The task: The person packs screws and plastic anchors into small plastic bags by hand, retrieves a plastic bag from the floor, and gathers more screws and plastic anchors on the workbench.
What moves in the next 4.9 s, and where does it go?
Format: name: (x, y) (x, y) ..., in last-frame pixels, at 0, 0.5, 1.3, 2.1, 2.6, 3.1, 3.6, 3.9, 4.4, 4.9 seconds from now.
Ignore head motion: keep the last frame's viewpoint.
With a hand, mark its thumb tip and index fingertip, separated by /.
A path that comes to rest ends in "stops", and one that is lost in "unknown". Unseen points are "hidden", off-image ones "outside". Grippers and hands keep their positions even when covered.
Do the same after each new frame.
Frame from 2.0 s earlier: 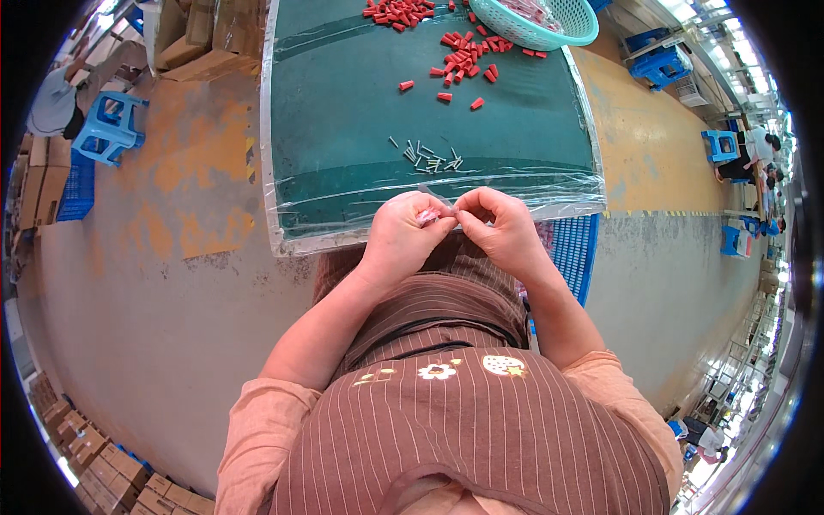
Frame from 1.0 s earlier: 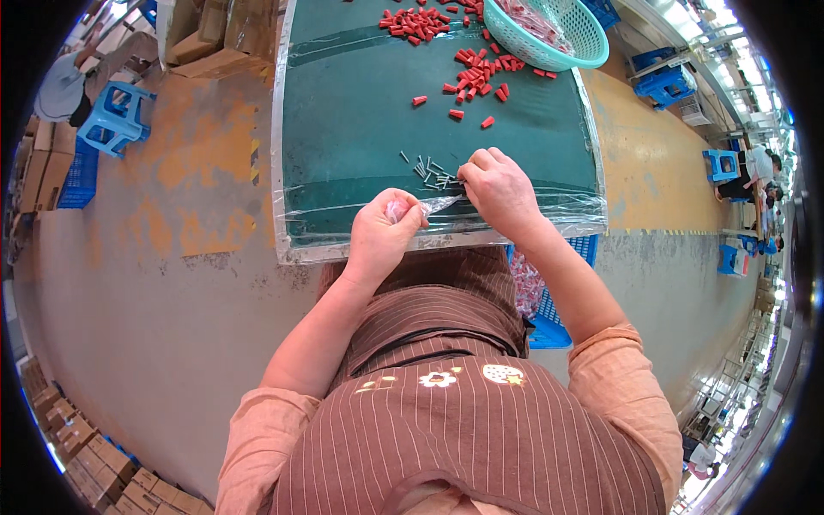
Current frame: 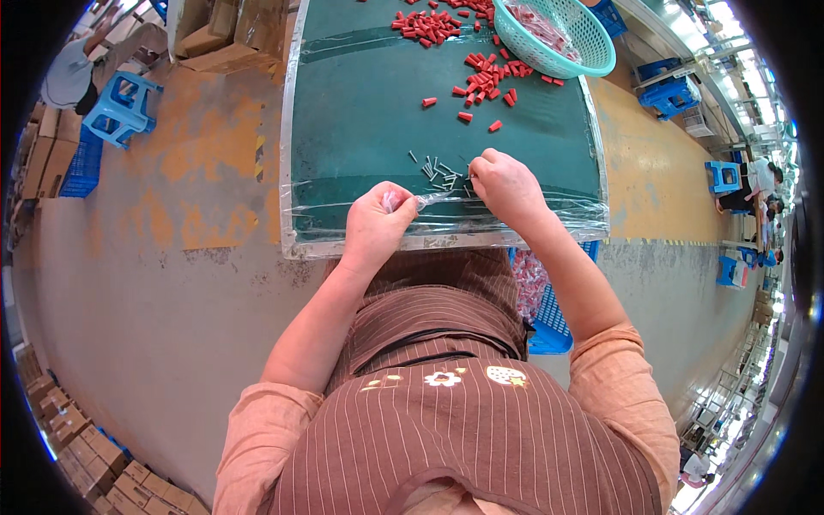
bundle of small plastic bags: (390, 200) (419, 183) (409, 178) (362, 173) (359, 181) (360, 178) (368, 173) (385, 125) (408, 151) (338, 144)
small clear zip bag: (434, 198) (438, 189) (448, 188) (403, 167) (400, 175) (395, 169) (402, 165) (410, 126) (427, 152) (367, 143)
pinch of metal screws: (470, 179) (442, 182) (448, 193) hidden hidden hidden hidden hidden hidden hidden
handful of red plastic anchors: hidden hidden hidden (463, 103) (467, 115) (452, 104) (491, 106) (459, 131) (434, 151) (421, 153)
left hand: (416, 203)/(414, 206) (440, 191)/(433, 196) (433, 184)/(429, 188) (387, 168)/(385, 178) (381, 178)/(381, 184) (383, 171)/(382, 176) (393, 166)/(391, 172) (406, 130)/(398, 137) (429, 149)/(417, 156) (367, 143)/(361, 148)
right hand: (479, 179)/(480, 175) (445, 191)/(445, 182) (478, 176)/(472, 162) (467, 106)/(470, 101) (468, 110)/(472, 106) (464, 108)/(460, 103) (494, 112)/(492, 106) (463, 119)/(451, 113) (442, 156)/(436, 145) (417, 210)/(409, 199)

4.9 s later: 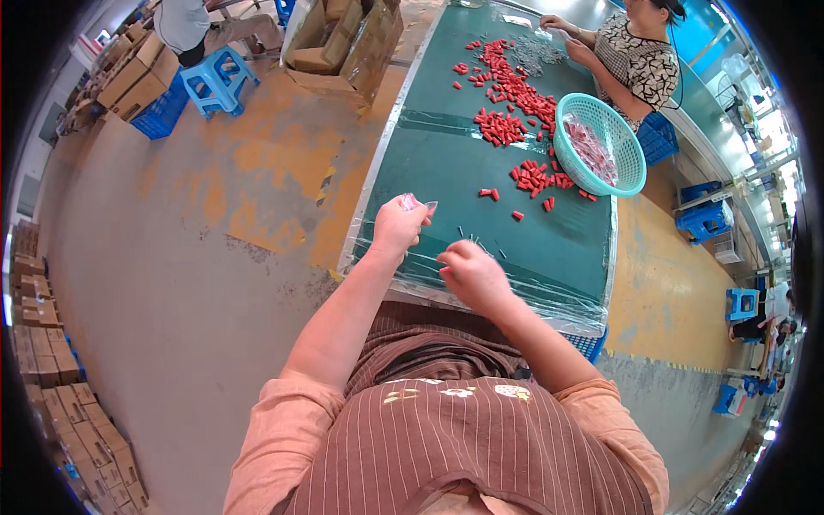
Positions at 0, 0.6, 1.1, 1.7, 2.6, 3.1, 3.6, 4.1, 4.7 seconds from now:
bundle of small plastic bags: (408, 202) (430, 218) (458, 227) (465, 235) (466, 238) (473, 238) (488, 250) (505, 264) (495, 269)
small clear zip bag: (430, 209) (452, 226) (478, 240) (495, 250) (495, 249) (501, 251) (529, 244) (553, 267) hidden
handful of red plastic anchors: (468, 230) (456, 228) (471, 241) (489, 256) (494, 255) (500, 256) (525, 250) (551, 270) hidden
left hand: (430, 209)/(425, 211) (446, 224)/(438, 225) (478, 236)/(470, 238) (486, 250)/(485, 250) (494, 246)/(490, 247) (500, 245)/(499, 246) (518, 259)/(520, 261) (532, 276)/(534, 278) (511, 240)/(525, 240)
right hand: (452, 272)/(449, 262) (466, 241)/(465, 231) (492, 250)/(489, 243) (513, 261)/(515, 252) (507, 247)/(509, 248) (515, 249)/(514, 248) (550, 238)/(544, 241) (575, 270)/(569, 269) (557, 298)/(558, 291)

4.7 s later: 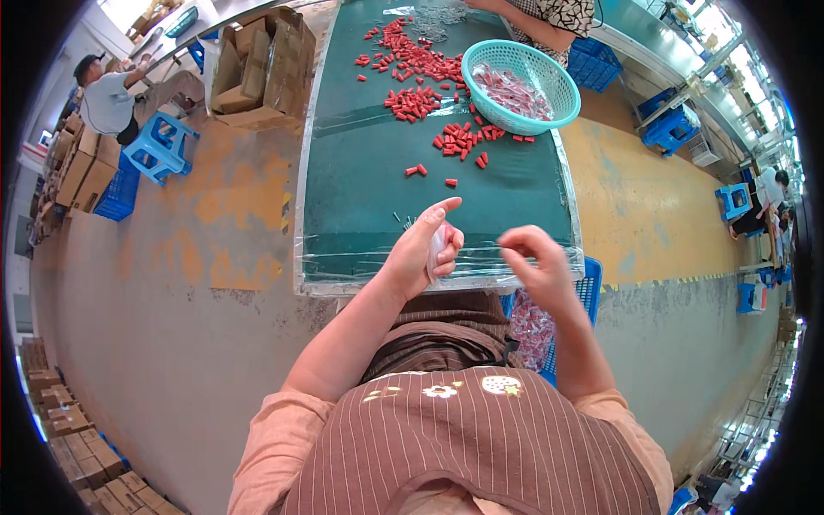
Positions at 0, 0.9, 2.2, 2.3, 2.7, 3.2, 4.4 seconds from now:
bundle of small plastic bags: (436, 245) (423, 229) (425, 241) (432, 244) (430, 245) (397, 257) (373, 256)
small clear zip bag: hidden (453, 225) (450, 237) (454, 245) (455, 249) (423, 254) (406, 256)
left hand: (441, 210)/(461, 205) (446, 228)/(447, 230) (444, 244)/(440, 248) (453, 250)/(446, 249) (457, 252)/(451, 254) (413, 255)/(413, 261) (392, 258)/(388, 262)
right hand: (512, 254)/(511, 247) (458, 226)/(458, 227) (455, 241)/(458, 240) (460, 246)/(461, 247) (460, 247)/(459, 249) (439, 261)/(438, 258) (440, 233)/(440, 227)

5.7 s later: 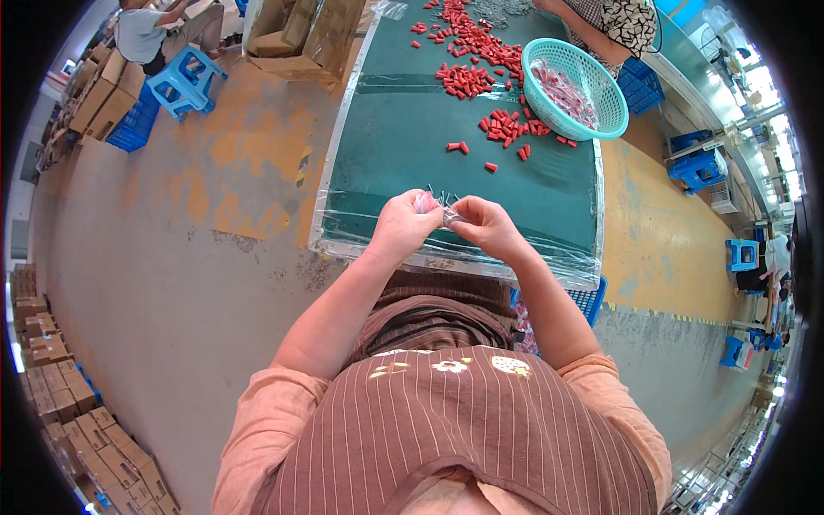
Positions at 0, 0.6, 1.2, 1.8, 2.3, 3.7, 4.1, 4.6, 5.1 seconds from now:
bundle of small plastic bags: (425, 202) (412, 205) (415, 207) (413, 209) (397, 219) (473, 210) (483, 212) (489, 213) (501, 217)
small clear zip bag: (449, 216) (437, 214) (440, 213) (436, 211) (424, 223) (497, 225) (501, 227) (510, 228) (516, 230)
handful of red plastic anchors: hidden hidden (467, 146) (510, 152) hidden (524, 224) (508, 228) (514, 226) (519, 230)
left hand: (442, 213)/(436, 215) (426, 211)/(421, 215) (425, 213)/(420, 216) (422, 213)/(417, 215) (414, 222)/(410, 227) (492, 222)/(487, 222) (499, 222)/(493, 224) (511, 225)/(505, 229) (514, 228)/(505, 230)
right hand: (454, 229)/(450, 215) (488, 180)/(491, 170) (474, 147)/(477, 142) (505, 149)/(509, 148) (505, 159)/(508, 157) (527, 221)/(518, 211) (514, 233)/(515, 226) (522, 234)/(522, 227) (526, 236)/(529, 237)

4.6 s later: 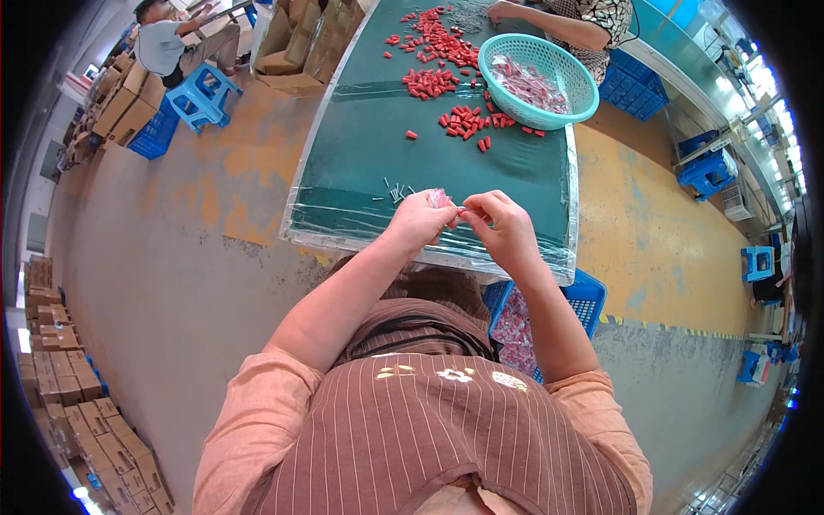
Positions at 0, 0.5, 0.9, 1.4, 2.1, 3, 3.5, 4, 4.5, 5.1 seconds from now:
bundle of small plastic bags: (438, 198) (455, 205) (454, 197) (443, 197) (429, 200) (401, 180) (385, 184) hidden hidden hidden
small clear zip bag: (458, 212) (471, 217) (474, 212) (469, 216) (458, 215) (433, 187) (474, 192) hidden hidden hidden
handful of red plastic anchors: (461, 210) (472, 216) (475, 211) (469, 217) (458, 219) (431, 190) (473, 196) hidden hidden hidden
left hand: (462, 210)/(455, 215) (469, 215)/(460, 219) (477, 207)/(470, 212) (468, 209)/(466, 213) (457, 207)/(455, 211) (429, 183)/(429, 187) (402, 185)/(404, 189) (326, 178)/(325, 194) (307, 295)/(321, 309) (318, 379)/(336, 392)
right hand: (470, 217)/(470, 211) (481, 223)/(484, 223) (492, 212)/(490, 207) (472, 226)/(472, 216) (469, 213)/(472, 210) (445, 185)/(445, 185) (488, 191)/(489, 195) (617, 228)/(615, 228) (502, 202)/(497, 192) (508, 202)/(501, 194)

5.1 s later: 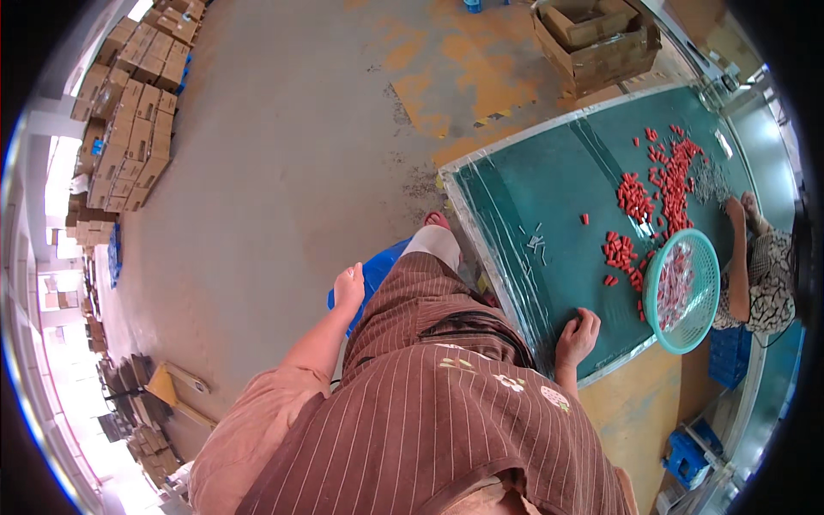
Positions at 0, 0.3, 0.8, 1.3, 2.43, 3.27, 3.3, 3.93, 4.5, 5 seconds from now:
empty clear plastic bag: hidden (467, 166) (467, 166) (467, 166) (467, 166) (466, 154) (468, 149) (528, 50) (582, 29) hidden
left hand: (357, 265)/(358, 283) (343, 263)/(342, 275) (368, 168)/(367, 181) (359, 188)/(352, 195) (349, 140)/(342, 140) (373, 118)/(367, 119) (374, 119)/(369, 120) (366, 95)/(359, 99) (391, 80)/(383, 84) (421, 67)/(414, 71)
right hand: (579, 322)/(583, 312) (590, 327)/(592, 319) (467, 165)/(465, 158) (431, 193)/(430, 192) (444, 188)/(453, 191) (475, 158)/(473, 160) (475, 153)/(473, 155) (540, 55)/(540, 56) (590, 36)/(598, 41) (477, 76)/(487, 90)

